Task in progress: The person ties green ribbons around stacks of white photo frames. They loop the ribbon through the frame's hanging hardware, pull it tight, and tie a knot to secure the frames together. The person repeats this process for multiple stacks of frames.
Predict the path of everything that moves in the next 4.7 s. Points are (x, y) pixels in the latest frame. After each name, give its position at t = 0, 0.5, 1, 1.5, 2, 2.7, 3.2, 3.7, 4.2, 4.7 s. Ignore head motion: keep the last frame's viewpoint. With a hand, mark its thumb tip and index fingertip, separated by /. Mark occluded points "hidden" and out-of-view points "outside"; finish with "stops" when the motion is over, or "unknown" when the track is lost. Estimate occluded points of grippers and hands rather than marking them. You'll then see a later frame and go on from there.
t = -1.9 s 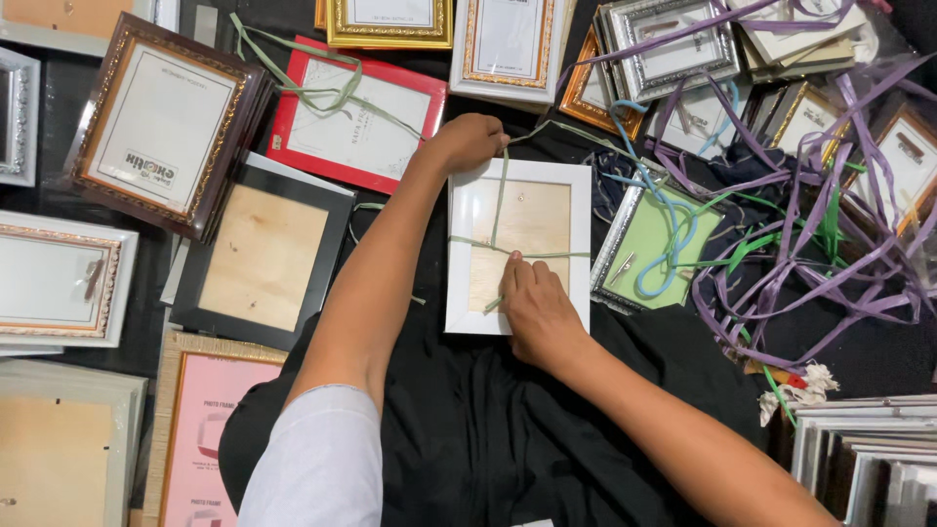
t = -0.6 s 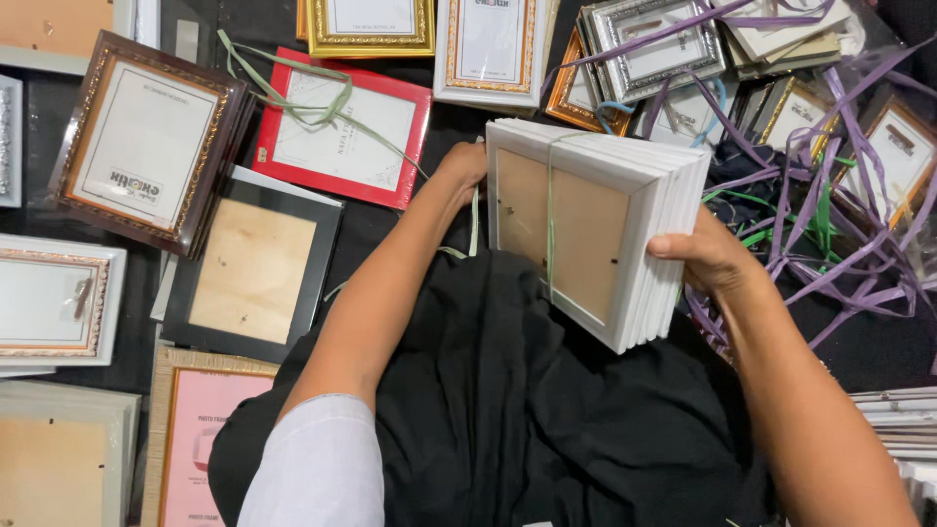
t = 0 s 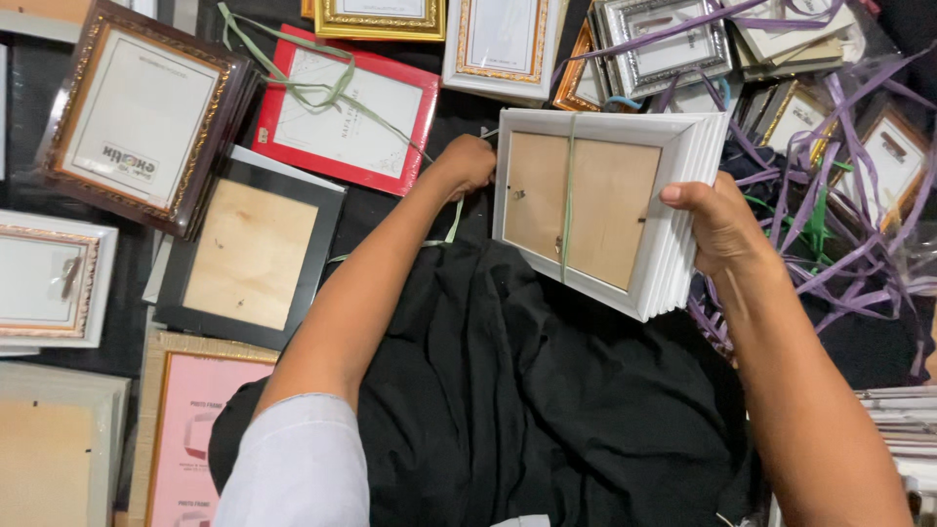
stack of white photo frames: (603, 211) (582, 221) (511, 234) (515, 250) (507, 252) (504, 264) (514, 272) (513, 265) stops
pale green ribbon: (565, 220) (517, 238) (509, 216) (509, 234) (492, 233) (482, 258) (501, 264) stops
left hand: (495, 163)/(498, 170) (496, 272)/(484, 267) (448, 340)/(449, 330) (454, 318)/(455, 315) (481, 320)/(476, 313) (477, 306)/(470, 300) (500, 319)/(494, 312) (499, 301)/(488, 296) (488, 268)/(485, 276) (495, 262)/(485, 270)
right hand: (668, 196)/(649, 160) (523, 240)/(573, 201) (465, 304)/(493, 244) (512, 353)/(509, 255) (502, 347)/(485, 263) (520, 261)/(507, 260) (508, 254)/(502, 260) (528, 260)/(514, 264) (534, 248)/(516, 251) (537, 245)/(518, 251)

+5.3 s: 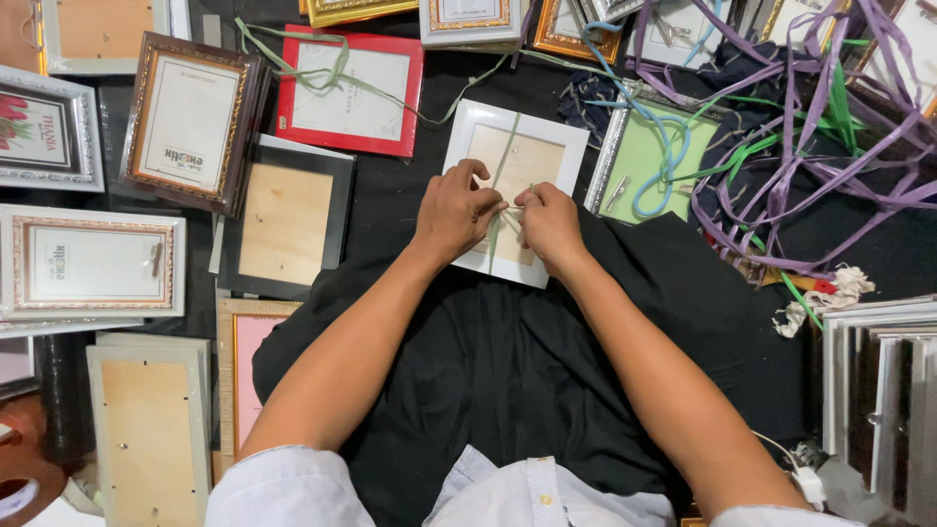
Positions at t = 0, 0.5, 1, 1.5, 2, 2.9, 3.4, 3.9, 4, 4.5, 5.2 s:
pale green ribbon: (504, 209) (503, 211) (501, 210) (501, 205) (506, 201) (506, 186) (514, 185) (509, 187) (509, 187) (506, 197) (523, 197)
left hand: (502, 202)/(495, 205) (506, 202)/(506, 205) (499, 197)/(500, 201) (503, 194)/(503, 198) (493, 191)/(491, 194) (506, 184)/(494, 191) (512, 191)/(514, 186) (508, 194)/(508, 193) (507, 196)/(506, 197) stops
right hand: (530, 197)/(516, 205) (512, 213)/(517, 214) (524, 211)/(514, 214) (505, 215)/(506, 215) (515, 206)/(517, 209) (524, 192)/(520, 196) (525, 192)/(526, 196) (519, 191)/(511, 186) (520, 193)/(512, 187) (518, 196)/(514, 199) (544, 191)/(529, 185)

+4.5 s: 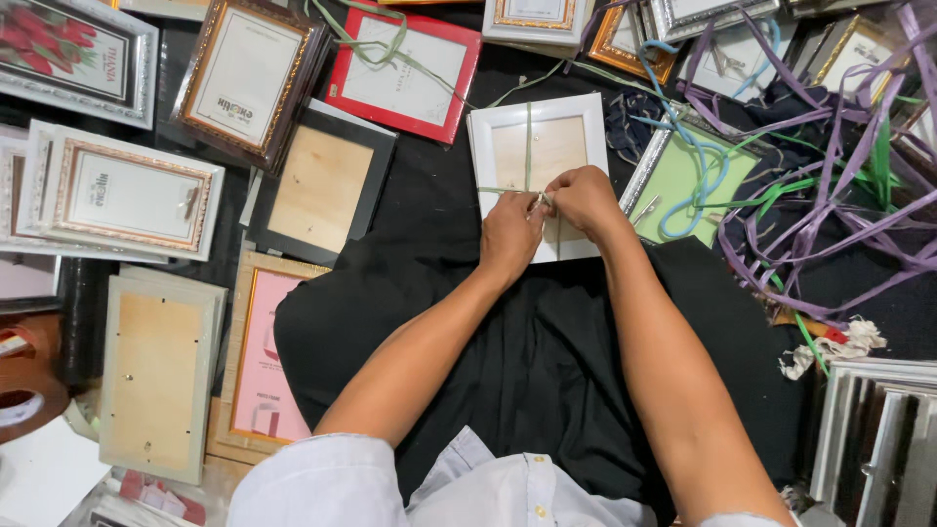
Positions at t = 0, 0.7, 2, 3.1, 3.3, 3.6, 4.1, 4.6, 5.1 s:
left hand: (540, 210)/(538, 202) (545, 197)/(540, 201) (525, 193)/(522, 202) (532, 203)/(529, 196) (523, 205)/(527, 199) (528, 206)/(528, 202) (531, 208)/(527, 207) (517, 198)/(512, 200) (523, 187)/(524, 192)
right hand: (549, 197)/(544, 200) (576, 195)/(562, 187) (537, 199)/(533, 195) (540, 193)/(534, 194) (542, 193)/(535, 196) (543, 192)/(535, 197) (559, 192)/(557, 191) (566, 199)/(563, 202) (548, 213)/(547, 218)

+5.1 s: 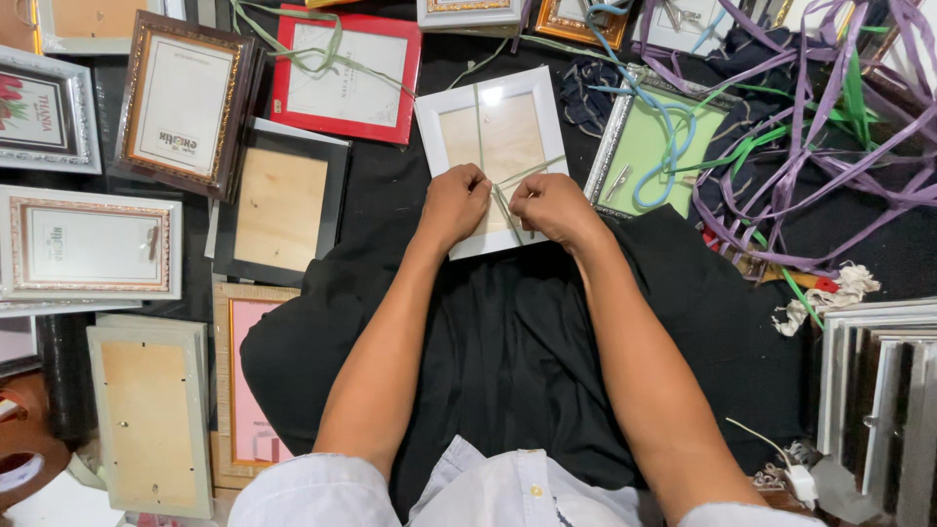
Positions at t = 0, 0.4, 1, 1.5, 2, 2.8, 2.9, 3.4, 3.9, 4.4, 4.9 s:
pale green ribbon: (496, 187) (491, 175) (490, 185) (493, 185) (492, 182) (496, 186) (497, 187) (502, 181) (499, 176) (508, 170) (515, 161)
left hand: (484, 180)/(487, 184) (487, 184)/(486, 189) (481, 181)/(481, 188) (485, 189)/(487, 192) (478, 176)/(475, 169) (484, 177)/(485, 182) (484, 179)/(486, 182) (489, 179)/(499, 179) (485, 172)/(486, 177) (496, 176)/(498, 181) (510, 166)/(514, 168)
right hand: (512, 205)/(513, 209) (497, 171)/(492, 163) (502, 184)/(497, 179) (511, 177)/(514, 168) (502, 185)/(504, 184) (511, 186)/(510, 179) (513, 188)/(514, 181) (520, 174)/(518, 181) (521, 181)/(521, 185) (528, 169)/(532, 169) (531, 147)/(533, 150)

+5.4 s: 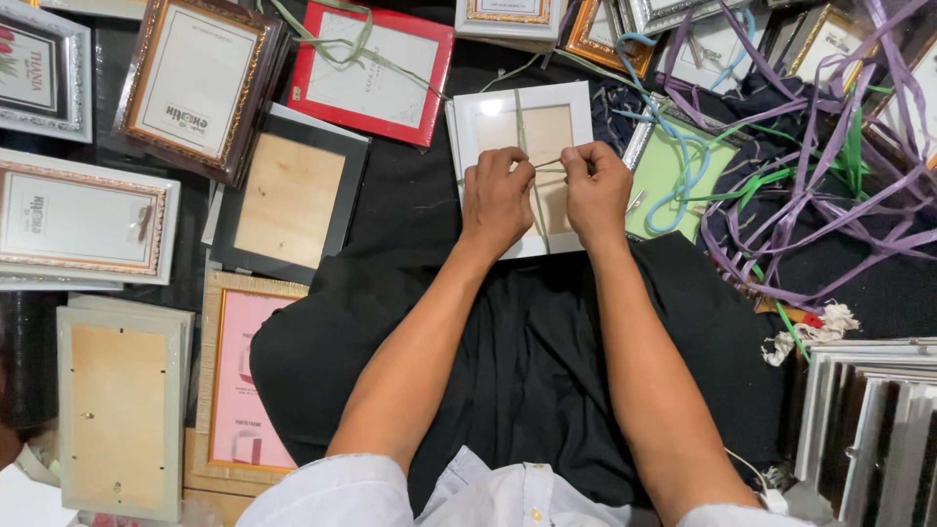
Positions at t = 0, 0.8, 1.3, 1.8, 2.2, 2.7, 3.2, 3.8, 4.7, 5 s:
stack of white photo frames: (524, 171) (526, 168) (513, 196) (503, 248) (491, 249) (508, 248) (488, 242) (492, 259) (545, 200) (526, 183)
pale green ribbon: (536, 170) (522, 164) (544, 152) (558, 212) (550, 233) (462, 277) (430, 248) (437, 262) (493, 242) (563, 178)
left hand: (529, 178)/(526, 183) (552, 254)/(560, 265) (453, 290)/(468, 309) (348, 269)/(371, 280) (364, 261)/(381, 283) (439, 237)/(451, 265) (412, 257)/(386, 283) (446, 224)/(428, 277) (471, 239)/(451, 280) (483, 242)/(450, 282)
right hand: (570, 153)/(567, 161) (566, 134)/(558, 146) (556, 91)/(563, 109) (563, 150)/(563, 170) (536, 185)/(540, 202) (526, 190)/(528, 204) (531, 181)/(522, 166) (457, 303)/(494, 193) (519, 249)/(546, 175) (496, 260)/(514, 165)

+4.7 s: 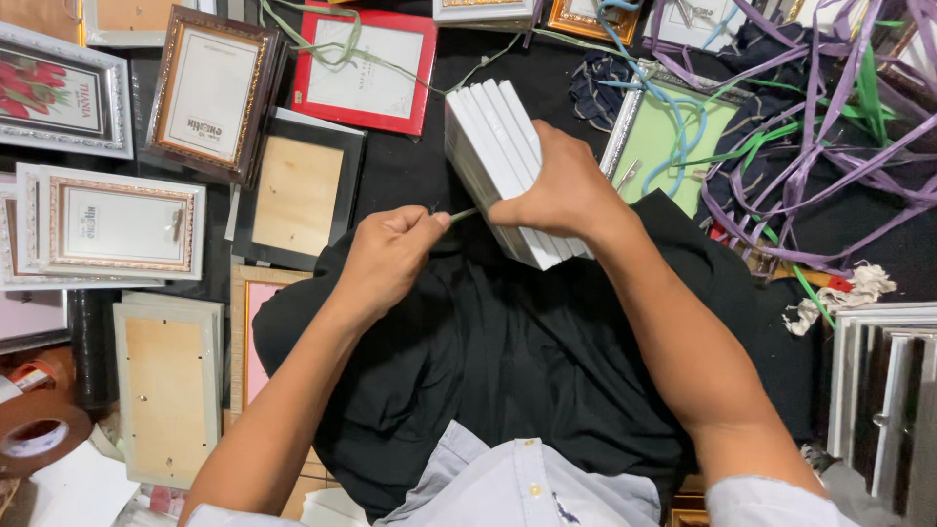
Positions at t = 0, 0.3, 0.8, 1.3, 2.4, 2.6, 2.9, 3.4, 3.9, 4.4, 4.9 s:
stack of white photo frames: (515, 173) (496, 158) (499, 207) (503, 214) (498, 217) (495, 216) (499, 210) (502, 211) (499, 209) (498, 214) (498, 206)
pale green ribbon: (463, 215) (529, 149) (499, 196) (496, 207) (499, 206) (492, 207) (493, 206) (490, 206) (492, 201) (492, 209) (486, 206)
left hand: (442, 213)/(424, 253) (454, 216)/(428, 257) (461, 295)/(449, 299) (459, 270)/(459, 259) (491, 227)/(484, 227) (491, 232)/(484, 231) (483, 212)/(477, 220) (487, 204)/(485, 211) (497, 202)/(497, 206) (480, 234)/(469, 218) (464, 232)/(457, 240)
right hand: (490, 221)/(517, 150) (474, 235)/(481, 141) (481, 297)/(453, 218) (515, 226)/(519, 222) (514, 221)/(513, 227) (503, 226)/(501, 229) (497, 235)/(498, 220) (493, 240)/(481, 227) (480, 243)/(479, 237) (478, 244)/(478, 233) (479, 235)/(476, 211)

